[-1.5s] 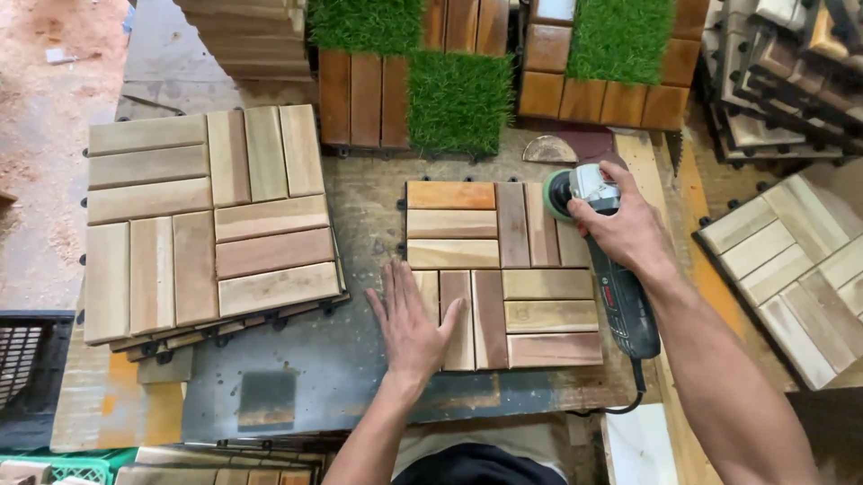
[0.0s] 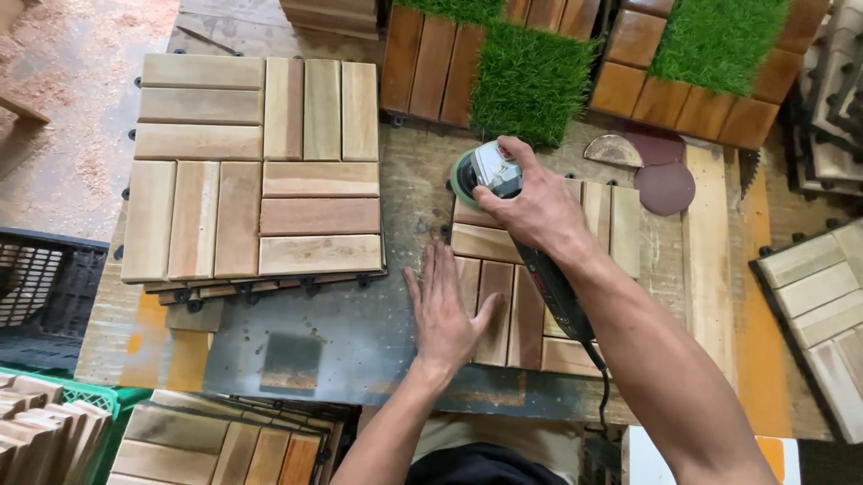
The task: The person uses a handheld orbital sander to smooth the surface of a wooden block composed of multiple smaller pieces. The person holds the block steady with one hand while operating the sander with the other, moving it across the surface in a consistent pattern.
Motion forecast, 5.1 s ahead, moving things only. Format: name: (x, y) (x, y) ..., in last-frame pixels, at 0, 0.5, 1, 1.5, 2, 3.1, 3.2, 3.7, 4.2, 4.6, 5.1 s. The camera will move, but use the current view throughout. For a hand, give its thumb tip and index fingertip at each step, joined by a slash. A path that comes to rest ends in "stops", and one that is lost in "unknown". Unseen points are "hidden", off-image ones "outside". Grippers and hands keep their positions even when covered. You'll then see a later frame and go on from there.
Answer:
handheld orbital sander with green pad: (519, 226) (549, 229) (580, 232) (627, 239) (669, 248) (694, 327) (693, 334) (618, 302) (625, 273) (641, 303) (553, 286)
left hand: (499, 296)/(448, 246) (499, 297)/(449, 247) (499, 297)/(450, 247) (507, 294)/(452, 238) (511, 286)/(452, 225) (508, 277)/(459, 213) (507, 276)/(458, 212) (503, 273)/(459, 214) (499, 271)/(457, 215) (496, 266)/(457, 216) (471, 258)/(434, 213)
right hand: (475, 191)/(498, 143) (508, 194)/(533, 146) (542, 194)/(570, 147) (587, 200)/(621, 155) (630, 204)/(667, 163) (652, 291)/(684, 239) (650, 298)/(683, 246) (581, 277)/(601, 223) (585, 240)/(606, 195) (598, 270)/(624, 227) (511, 266)/(521, 215)

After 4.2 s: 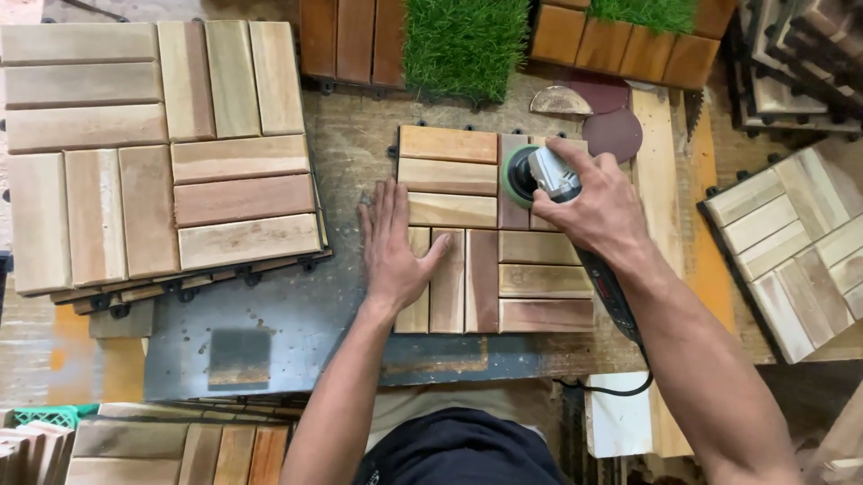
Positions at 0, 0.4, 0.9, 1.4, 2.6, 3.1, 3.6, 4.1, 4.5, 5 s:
handheld orbital sander with green pad: (576, 226) (593, 256) (503, 248) (478, 233) (520, 229) (532, 198) (468, 203) (479, 196) (467, 203) (455, 202)
left hand: (452, 239)/(401, 184) (447, 233)/(401, 185) (417, 228)/(374, 184) (401, 242)/(355, 188) (411, 238)/(362, 183) stops
right hand: (533, 197)/(552, 147) (548, 227)/(571, 179) (458, 232)/(464, 177) (431, 216)/(439, 159) (474, 202)/(488, 150) (488, 156)/(506, 112) (420, 175)/(433, 122) (436, 166)/(450, 116) (419, 177)/(432, 123) (403, 176)/(414, 122)

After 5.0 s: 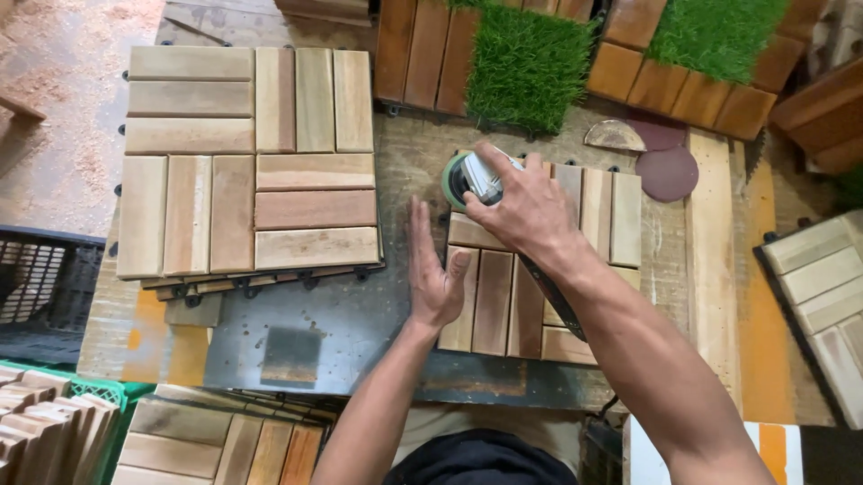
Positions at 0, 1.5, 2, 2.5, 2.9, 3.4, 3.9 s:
handheld orbital sander with green pad: (510, 226) (527, 356) (519, 293) (586, 269) (599, 328) (613, 364) (579, 376)
left hand: (466, 253)/(423, 201) (402, 309)/(394, 272) (404, 307)/(397, 271) (464, 310)/(435, 267) (477, 271)/(453, 228) (485, 272)/(459, 228) (466, 269)/(451, 222)
right hand: (463, 198)/(478, 149) (486, 372)/(469, 309) (475, 292)/(471, 231) (541, 247)/(555, 195) (548, 314)/(554, 260) (567, 356)/(572, 299) (531, 385)/(534, 321)

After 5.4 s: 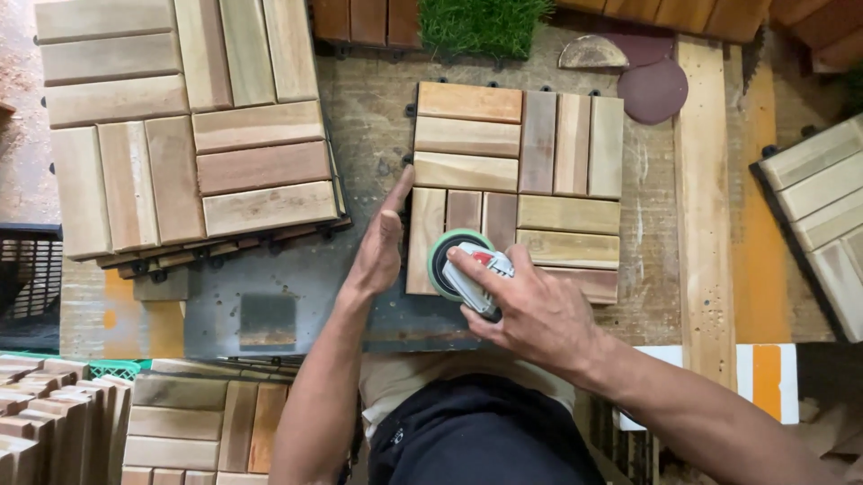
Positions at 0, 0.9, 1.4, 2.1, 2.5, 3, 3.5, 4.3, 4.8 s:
handheld orbital sander with green pad: (510, 302) (570, 256) (571, 303) (562, 253) (562, 238) (550, 281) (550, 304) (561, 314) (628, 325)
left hand: (384, 211)/(410, 168) (426, 217)/(405, 166) (444, 225)/(409, 168) stops
right hand: (468, 315)/(453, 254) (523, 246)/(528, 186) (525, 309)/(522, 246) (510, 247)/(515, 189) (516, 228)/(521, 166) (507, 286)/(503, 223) (507, 312)/(501, 251) (516, 321)/(514, 258) (584, 321)/(597, 267)

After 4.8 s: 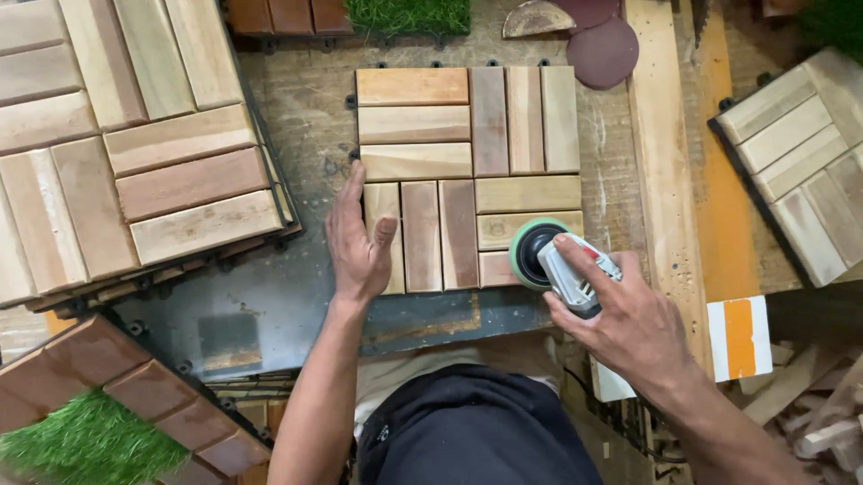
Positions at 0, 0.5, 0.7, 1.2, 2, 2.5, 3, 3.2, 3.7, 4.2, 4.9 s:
handheld orbital sander with green pad: (596, 304) (563, 304) (596, 293) (640, 295) (635, 276) (614, 273) (590, 261) (582, 260) (569, 260) (558, 254) (608, 246)
left hand: (391, 224)/(362, 167) (424, 219)/(378, 171) (442, 224)/(386, 178) (452, 231)/(394, 178) stops
right hand: (553, 305)/(561, 247) (517, 305)/(522, 244) (549, 286)/(562, 230) (591, 275)/(615, 221) (587, 256)/(610, 201) (567, 254)/(586, 198) (542, 247)/(561, 190) (538, 245)/(551, 189) (523, 245)/(538, 188) (511, 238)/(525, 179) (559, 222)/(579, 168)

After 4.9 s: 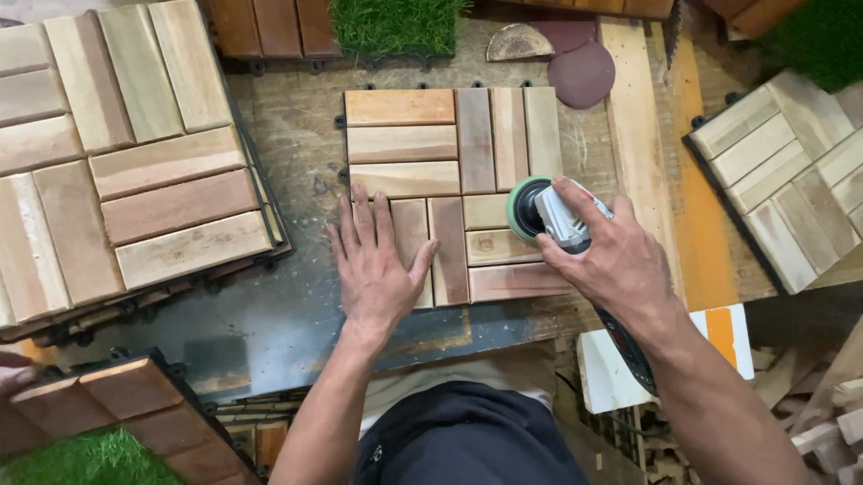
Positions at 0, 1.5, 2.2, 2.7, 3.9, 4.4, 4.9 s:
handheld orbital sander with green pad: (588, 261) (528, 244) (548, 227) (595, 214) (570, 152) (551, 143) (562, 216)
left hand: (440, 245)/(380, 196) (440, 244)/(380, 197) (439, 243)/(380, 196) (448, 247)/(388, 193) (468, 246)/(412, 183) (446, 170)/(400, 123) (428, 111)/(402, 85)
right hand: (540, 239)/(558, 186) (477, 228)/(493, 168) (500, 204)/(518, 150) (550, 182)/(573, 125) (530, 114)/(550, 58) (508, 114)/(522, 55) (510, 207)/(516, 150)

